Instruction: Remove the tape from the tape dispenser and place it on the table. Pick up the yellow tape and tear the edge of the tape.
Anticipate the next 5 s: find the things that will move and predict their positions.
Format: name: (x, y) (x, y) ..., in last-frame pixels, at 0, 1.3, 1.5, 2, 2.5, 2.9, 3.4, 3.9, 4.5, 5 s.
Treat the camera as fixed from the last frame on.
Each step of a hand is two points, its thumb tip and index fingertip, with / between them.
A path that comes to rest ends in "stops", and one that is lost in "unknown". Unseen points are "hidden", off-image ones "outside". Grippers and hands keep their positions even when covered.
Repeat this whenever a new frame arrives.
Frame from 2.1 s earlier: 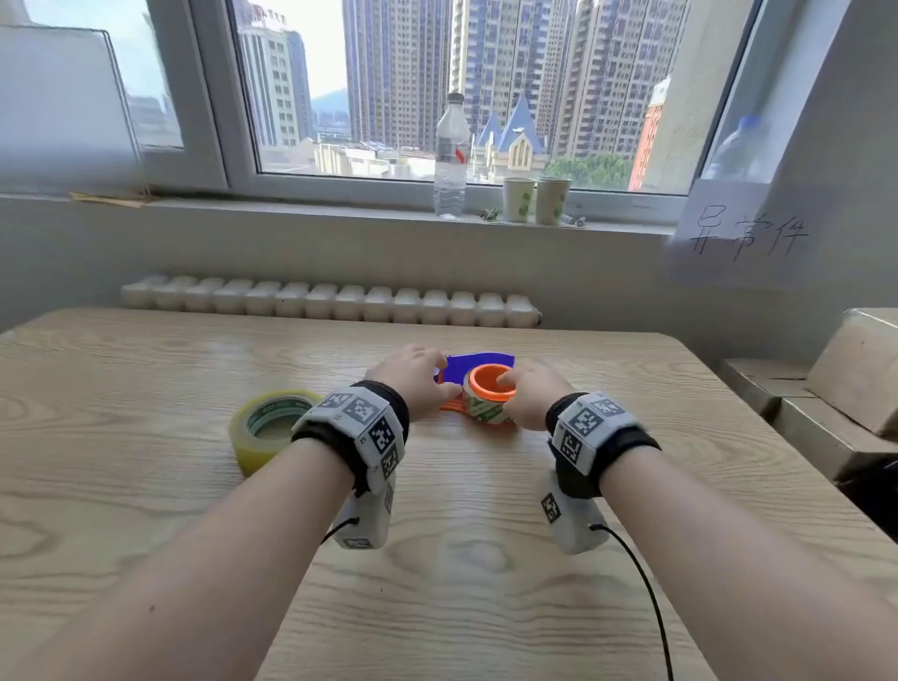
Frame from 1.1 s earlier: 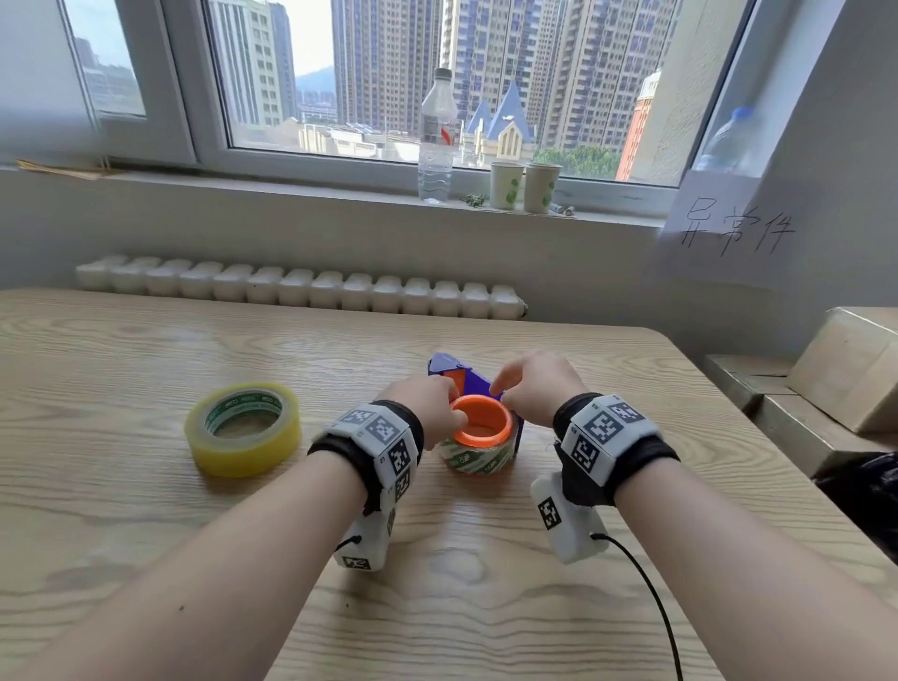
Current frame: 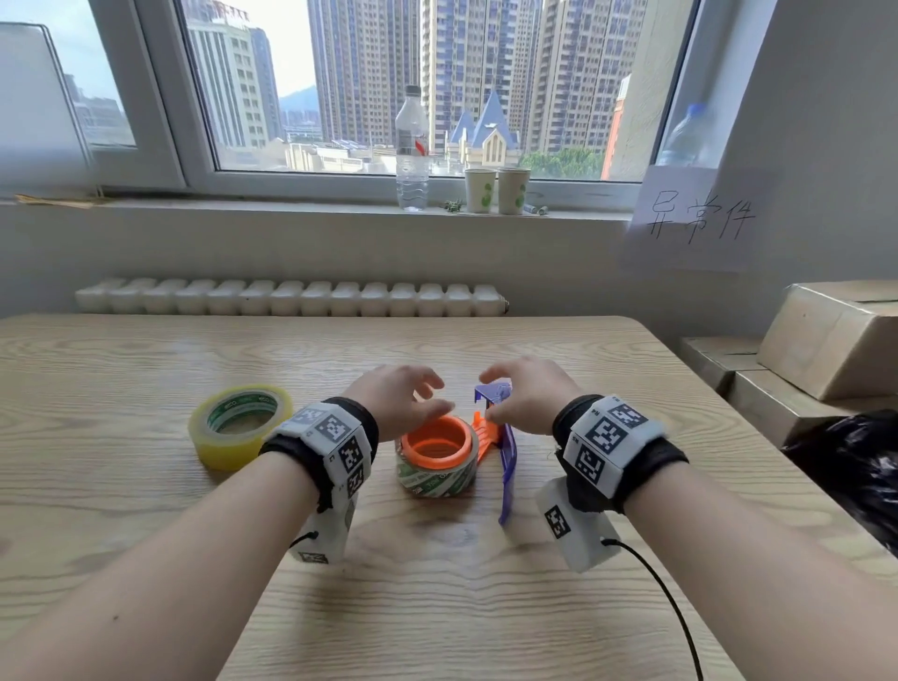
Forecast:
orange and purple tape dispenser: (471, 442) (473, 432) (480, 431) (483, 436) (470, 436) (458, 425) stops
thin clear tape roll with green-printed core: (436, 462) (436, 438) (444, 435) (447, 448) (433, 380) (377, 395) (367, 402) stops
yellow tape roll: (241, 427) (241, 427) (241, 427) (241, 427) (241, 427) (241, 427) (241, 427) (223, 427) (265, 363) (352, 352)
left hand: (456, 405)/(445, 385) (448, 457)/(447, 387) (458, 451)/(456, 384) (458, 461)/(448, 397) (447, 400)/(427, 336) (394, 403)/(372, 363) (323, 370)/(310, 350) (272, 450)/(269, 396) (298, 303)/(316, 310) (376, 301)/(379, 309)
right hand: (490, 411)/(479, 375) (479, 407)/(459, 383) (490, 402)/(468, 381) (499, 408)/(471, 385) (495, 402)/(480, 376) (430, 358)/(416, 342) (359, 352)/(347, 354) (330, 387)/(315, 388) (351, 366)/(343, 313) (396, 360)/(397, 330)

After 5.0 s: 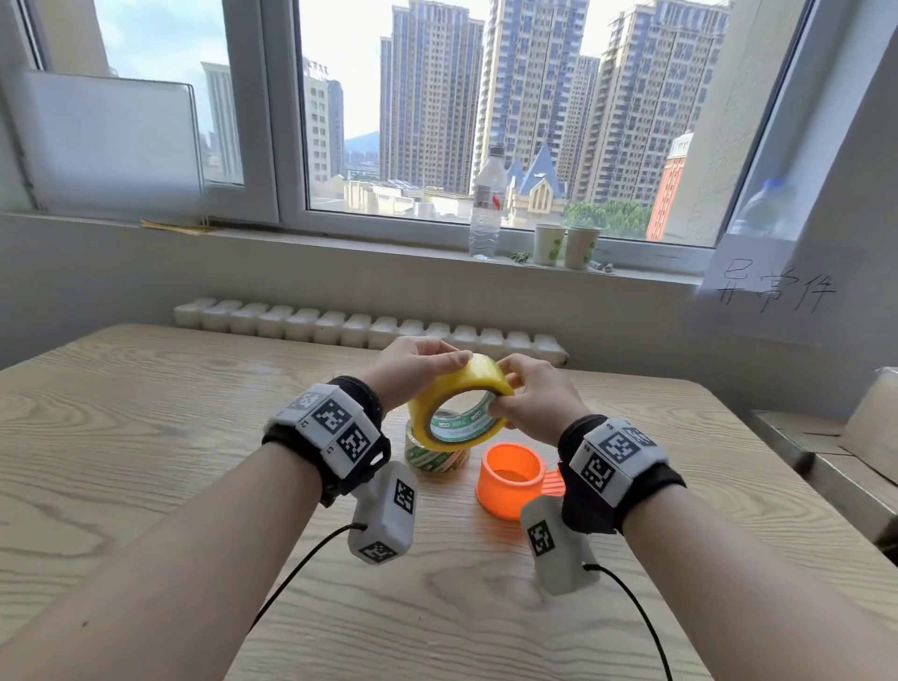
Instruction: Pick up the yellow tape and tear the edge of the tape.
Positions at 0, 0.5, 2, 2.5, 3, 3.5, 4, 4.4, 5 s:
yellow tape roll: (460, 403) (489, 390) (508, 376) (484, 380) (485, 379) (484, 376) (465, 425) (459, 437) (481, 428)
left hand: (470, 352)/(468, 358) (472, 335)/(481, 363) (485, 345)/(497, 361) (484, 348)/(486, 364) (494, 364)/(495, 360) (491, 368)/(496, 358) (456, 366)/(472, 353) (457, 378)/(477, 368) (489, 359)/(491, 371)
right hand: (482, 409)/(482, 379) (509, 400)/(507, 384) (526, 390)/(523, 382) (514, 374)/(507, 346) (523, 367)/(511, 350) (531, 354)/(505, 337) (499, 381)/(464, 358) (481, 395)/(474, 386) (514, 376)/(513, 377)

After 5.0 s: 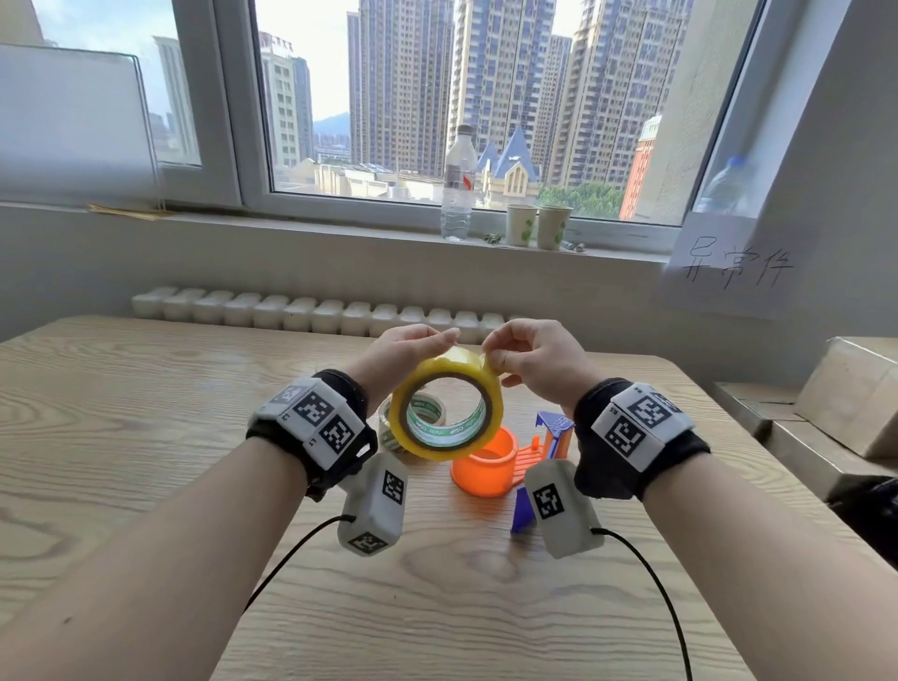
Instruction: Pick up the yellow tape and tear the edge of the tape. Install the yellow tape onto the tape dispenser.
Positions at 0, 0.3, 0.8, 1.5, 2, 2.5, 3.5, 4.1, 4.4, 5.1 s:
orange and purple tape dispenser: (511, 463) (511, 463) (511, 463) (511, 463) (511, 463) (541, 455) (545, 435) (551, 443) (547, 422) (534, 437)
yellow tape roll: (446, 404) (460, 401) (484, 422) (490, 425) (489, 444) (491, 444) (486, 435) (495, 442) (467, 432) (476, 435)
left hand: (459, 338)/(461, 350) (468, 354)/(461, 356) (497, 369)/(489, 388) (492, 372)/(479, 404) (493, 396)/(467, 422) (499, 396)/(475, 423) (503, 386)/(475, 414) (497, 435)/(484, 406) (487, 431)/(474, 399) (499, 445)/(491, 391)
right hand: (484, 354)/(483, 355) (510, 353)/(507, 354) (528, 386)/(502, 355) (540, 386)/(529, 387) (530, 396)/(520, 397) (534, 438)/(540, 427) (538, 429)/(538, 393) (550, 431)/(549, 392) (558, 412)/(535, 393) (521, 405)/(518, 410)

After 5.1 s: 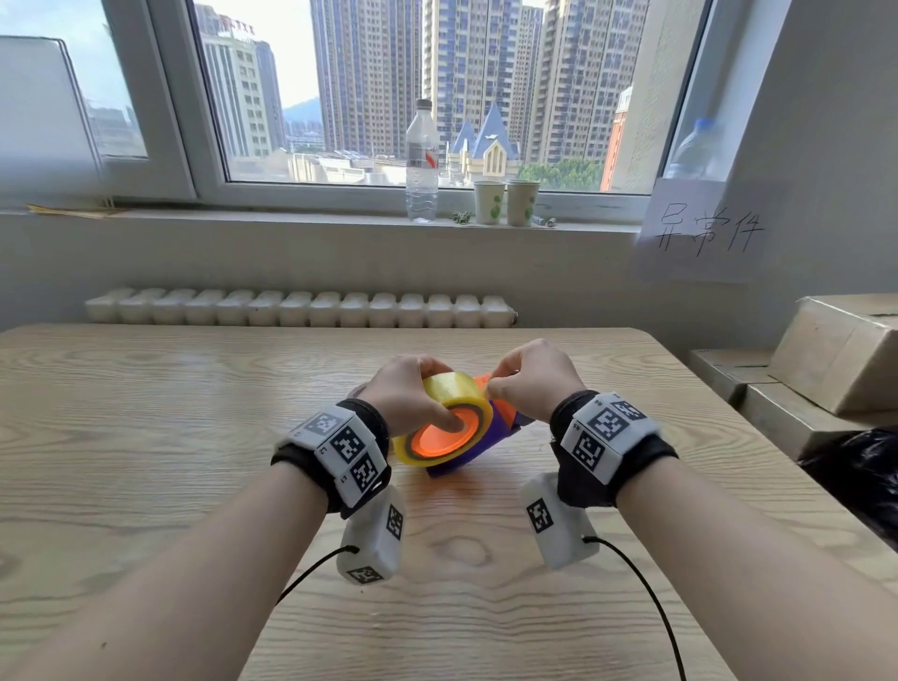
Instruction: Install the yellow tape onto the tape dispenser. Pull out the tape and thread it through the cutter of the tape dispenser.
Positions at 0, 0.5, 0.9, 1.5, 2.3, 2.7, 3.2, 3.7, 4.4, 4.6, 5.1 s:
orange and purple tape dispenser: (477, 420) (501, 427) (502, 426) (502, 442) (499, 466) (462, 416) (437, 386) (446, 376) (446, 372) stops
yellow tape roll: (442, 420) (463, 432) (464, 431) (465, 438) (475, 461) (478, 445) (469, 426) (448, 421) (443, 410) stops
left hand: (465, 429)/(457, 374) (487, 426)/(472, 380) (490, 428)/(473, 382) (466, 371)/(465, 389) (459, 453)/(456, 461) (463, 438)/(466, 445) (455, 414)/(459, 406) (452, 389)/(444, 358) (435, 372)/(436, 339) (434, 369)/(434, 331) (438, 368)/(438, 332)
right hand: (486, 387)/(484, 391) (524, 393)/(524, 401) (536, 394)/(531, 402) (518, 404)/(513, 405) (527, 406)/(514, 422) (497, 376)/(497, 384) (484, 356)/(482, 360) (493, 345)/(498, 396) (487, 368)/(491, 399) (479, 376)/(488, 395) (472, 376)/(482, 391)

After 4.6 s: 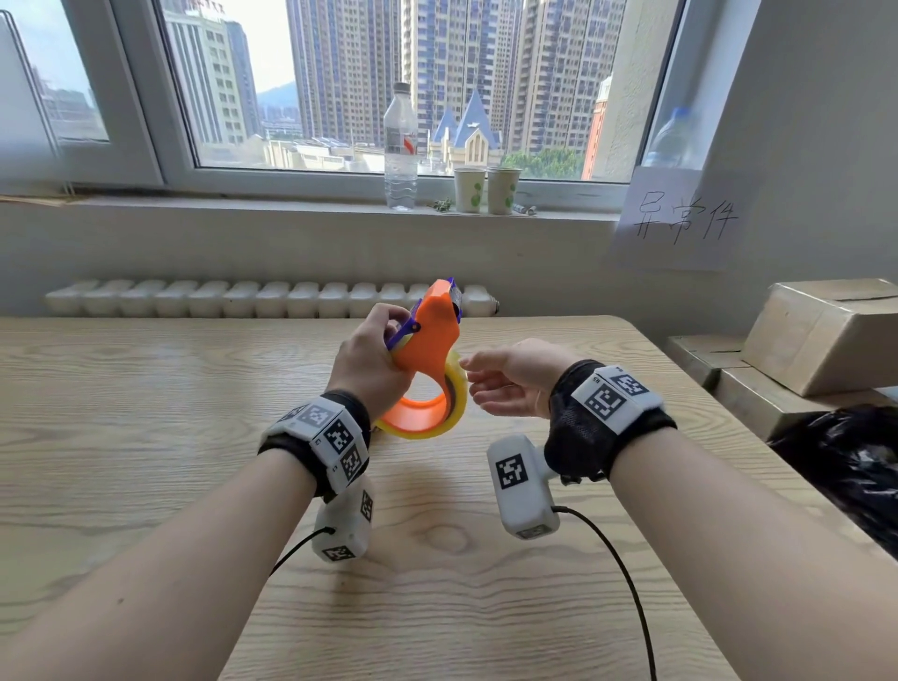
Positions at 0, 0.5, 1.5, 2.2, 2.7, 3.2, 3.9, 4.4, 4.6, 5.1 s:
yellow tape roll: (424, 395) (425, 397) (425, 399) (423, 392) (424, 391) (404, 387) (410, 394) (395, 395) stops
left hand: (414, 358)/(413, 320) (418, 357)/(417, 320) (379, 362)/(414, 328) (371, 360)/(408, 324) (371, 356)/(413, 319) (361, 342)/(402, 311) (373, 344)/(415, 312) stops
right hand: (459, 364)/(468, 383) (452, 364)/(462, 379) (473, 338)/(475, 346) (479, 336)/(484, 339) (494, 339)/(498, 342) (493, 352)/(487, 351) (489, 352)/(491, 360) (508, 349)/(513, 359) (514, 353)/(520, 362) (511, 338)/(518, 344)

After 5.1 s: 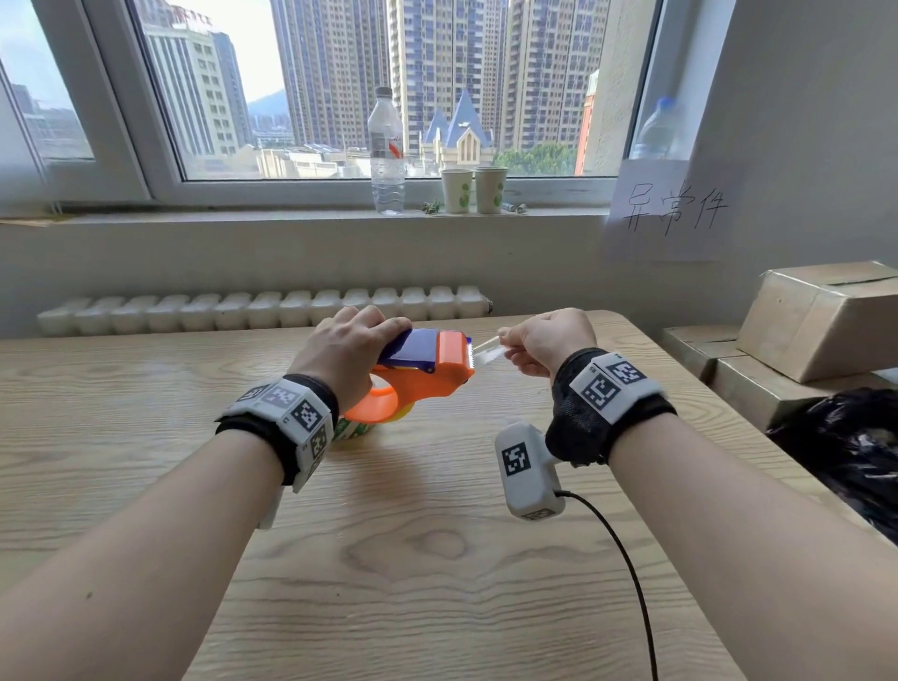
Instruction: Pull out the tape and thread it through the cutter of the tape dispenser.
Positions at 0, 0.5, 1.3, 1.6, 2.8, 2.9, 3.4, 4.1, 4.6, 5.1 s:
orange and purple tape dispenser: (413, 375) (420, 374) (435, 379) (438, 386) (441, 384) (443, 386) (440, 384) (437, 410) (440, 382) (439, 378)
yellow tape roll: (389, 403) (395, 408) (405, 415) (402, 421) (418, 436) (419, 435) (416, 431) (401, 452) (414, 433) (413, 429)
left hand: (360, 356)/(405, 318) (366, 353)/(410, 315) (393, 350)/(430, 319) (393, 354)/(426, 336) (429, 388)/(419, 372) (432, 390)/(420, 374) (424, 385)/(415, 374) (410, 395)/(426, 386) (404, 381)/(417, 368) (411, 383)/(415, 366)
right hand: (499, 339)/(506, 345) (465, 331)/(475, 331) (468, 334)/(474, 342) (485, 337)/(477, 350) (542, 357)/(500, 338) (541, 360)/(501, 342) (485, 402)/(503, 401) (549, 360)/(538, 366) (494, 385)/(513, 395) (523, 379)/(527, 379)

